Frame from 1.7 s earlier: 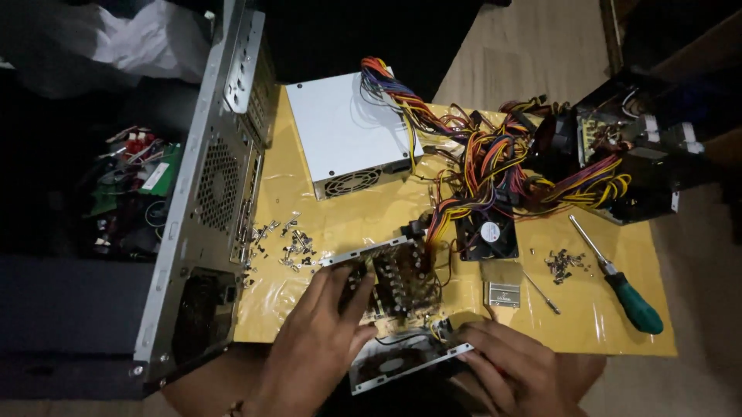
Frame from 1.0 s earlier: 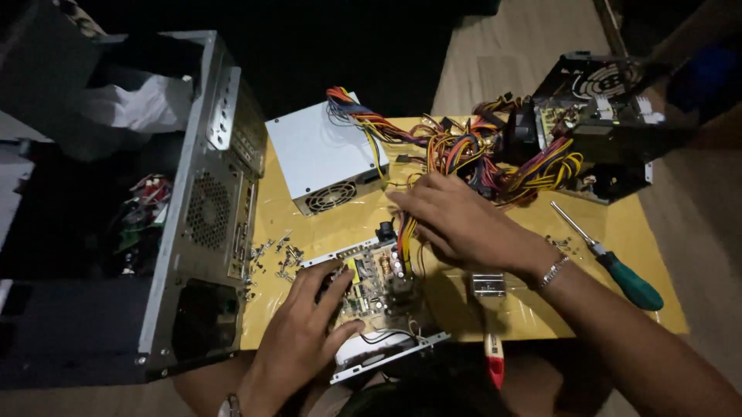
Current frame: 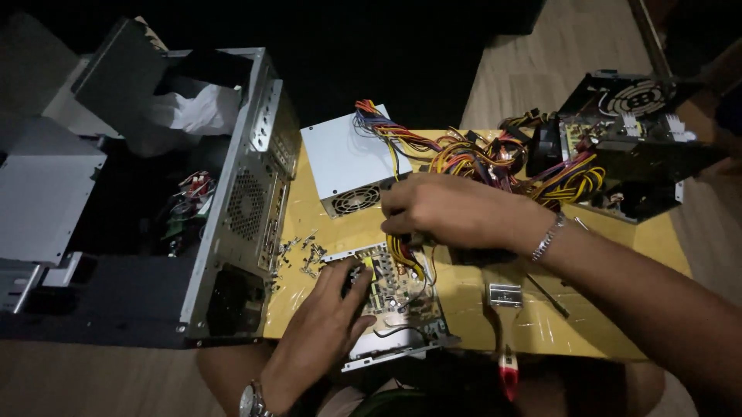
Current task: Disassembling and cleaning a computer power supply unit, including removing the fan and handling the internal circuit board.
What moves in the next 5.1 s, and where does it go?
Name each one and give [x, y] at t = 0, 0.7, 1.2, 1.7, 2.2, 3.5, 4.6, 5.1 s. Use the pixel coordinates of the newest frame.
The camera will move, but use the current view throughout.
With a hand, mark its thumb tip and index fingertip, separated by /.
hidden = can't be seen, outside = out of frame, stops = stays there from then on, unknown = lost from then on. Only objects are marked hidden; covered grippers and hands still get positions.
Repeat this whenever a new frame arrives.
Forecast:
multicoloured wire bundle with black grommet: [399, 237] [402, 224] [402, 221] [403, 218] [404, 215] [409, 215] [416, 212] [418, 213]
left hand: [370, 320]/[370, 270] [369, 320]/[364, 272] [402, 270]/[384, 238] [406, 252]/[387, 238] [404, 246]/[394, 235] [398, 248]/[399, 239] [404, 256]/[406, 239] [400, 258]/[400, 238]
right hand: [407, 228]/[393, 227] [406, 220]/[389, 226] [412, 221]/[404, 210] [414, 241]/[407, 228] [409, 244]/[414, 237] [419, 237]/[424, 235] [418, 252]/[405, 241] [419, 248]/[404, 233]

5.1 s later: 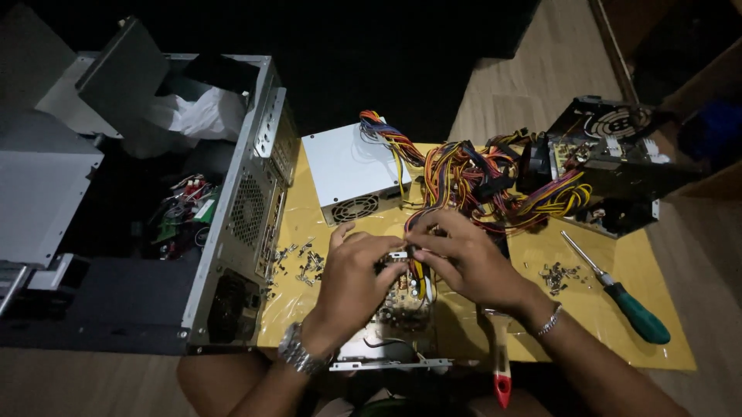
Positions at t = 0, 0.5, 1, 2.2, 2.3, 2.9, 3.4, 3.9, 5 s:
green-handled screwdriver: [619, 294] [619, 294] [619, 294] [619, 294] [619, 294] [619, 294] [619, 294] [619, 294] [647, 297]
left hand: [402, 266]/[403, 247] [338, 333]/[332, 305] [347, 352]/[339, 306] [359, 346]/[349, 314] [358, 346]/[349, 315] [360, 345]/[351, 317] [360, 350]/[349, 319] [361, 347]/[349, 319] [377, 363]/[374, 351]
right hand: [422, 256]/[407, 242] [443, 338]/[442, 329] [435, 326]/[437, 309] [445, 344]/[443, 311] [446, 343]/[442, 311] [444, 338]/[444, 304] [446, 334]/[436, 306] [448, 333]/[439, 306] [659, 314]/[667, 306]

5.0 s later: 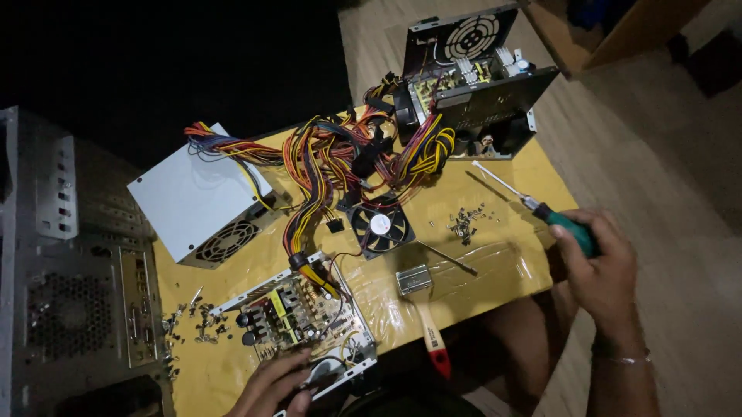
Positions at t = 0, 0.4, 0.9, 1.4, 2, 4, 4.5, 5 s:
open power supply with circuit board: [299, 327] [306, 321] [303, 325] [307, 326] [283, 333] stops
green-handled screwdriver: [547, 215] [571, 235] [565, 235] [558, 236] [557, 238] hidden [453, 291] [390, 317]
small screw: hidden hidden hidden hidden hidden hidden [186, 378] [219, 377]
left hand: [309, 395]/[307, 379] [322, 369]/[325, 377] [307, 397]/[310, 385] [294, 402]/[291, 386] [412, 305]/[408, 304] [188, 362]/[185, 355] [179, 389]/[189, 381] [200, 386]/[215, 372]
right hand: [558, 233]/[564, 220] [615, 247]/[633, 226] [592, 239]/[627, 214] [585, 238]/[618, 216] [589, 241]/[620, 220] unknown

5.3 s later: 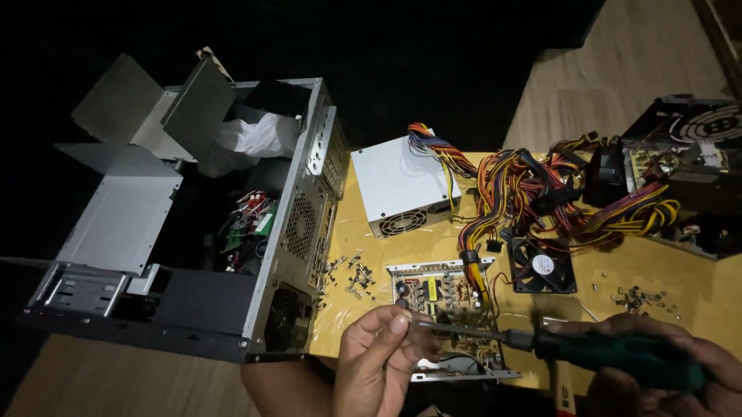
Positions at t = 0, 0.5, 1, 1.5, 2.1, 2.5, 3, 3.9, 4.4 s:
open power supply with circuit board: [448, 315] [448, 315] [448, 315] [468, 332] [475, 351] [478, 355] stops
green-handled screwdriver: [562, 347] [554, 342] [607, 344] [660, 373] [644, 373] [646, 375] [654, 371] [637, 369] [616, 365]
small screw: [412, 322] [410, 321] [450, 332] [527, 353] [526, 355] [527, 355] [530, 346] [525, 344] [522, 339]
left hand: [399, 323]/[413, 319] [399, 325]/[405, 319] [411, 349]/[421, 312] [455, 408]/[448, 349] [455, 359]/[445, 316] [454, 356]/[446, 317] [457, 362]/[443, 324] stops
right hand: [665, 334]/[606, 330] [614, 367]/[628, 333] [682, 355]/[721, 317] [698, 397]/outside [686, 386]/outside [689, 386]/outside [699, 380]/outside [673, 382]/[731, 361] [634, 388]/[682, 356]

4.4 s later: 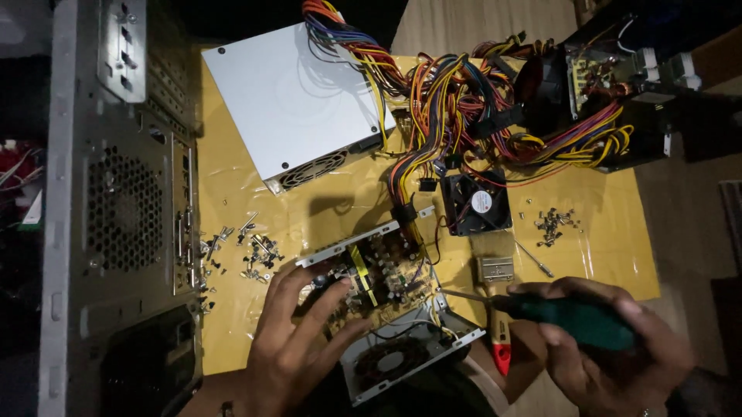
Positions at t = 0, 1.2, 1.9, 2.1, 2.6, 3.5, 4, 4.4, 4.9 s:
green-handled screwdriver: [539, 310] [520, 314] [517, 292] [522, 295] [512, 302] [511, 295] [515, 288] [523, 289] [523, 291]
left hand: [365, 326]/[347, 285] [366, 326]/[350, 284] [367, 325]/[349, 282] [365, 325]/[350, 284] [369, 326]/[350, 285] [369, 323]/[351, 278] [371, 323]/[350, 277] [365, 323]/[353, 302] [367, 324]/[351, 280]
right hand: [552, 330]/[612, 302] [561, 352]/[581, 304] [539, 321]/[577, 264] [541, 322]/[581, 273] [580, 340]/[545, 309] [581, 330]/[533, 297] [584, 325]/[537, 294] [592, 316]/[551, 279] [599, 331]/[551, 279]

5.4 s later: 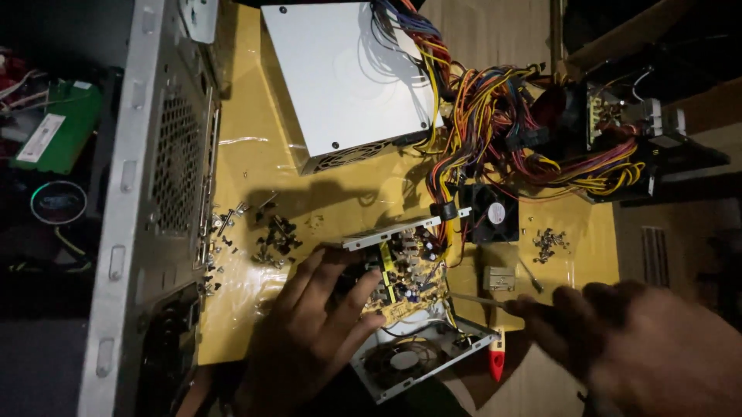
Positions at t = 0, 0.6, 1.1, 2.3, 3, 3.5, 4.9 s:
right hand: [576, 349]/[531, 300] [571, 334]/[543, 325] [594, 355]/[537, 314] [557, 357]/[533, 303] [599, 343]/[552, 317] [581, 352]/[540, 305] [564, 340]/[542, 315]

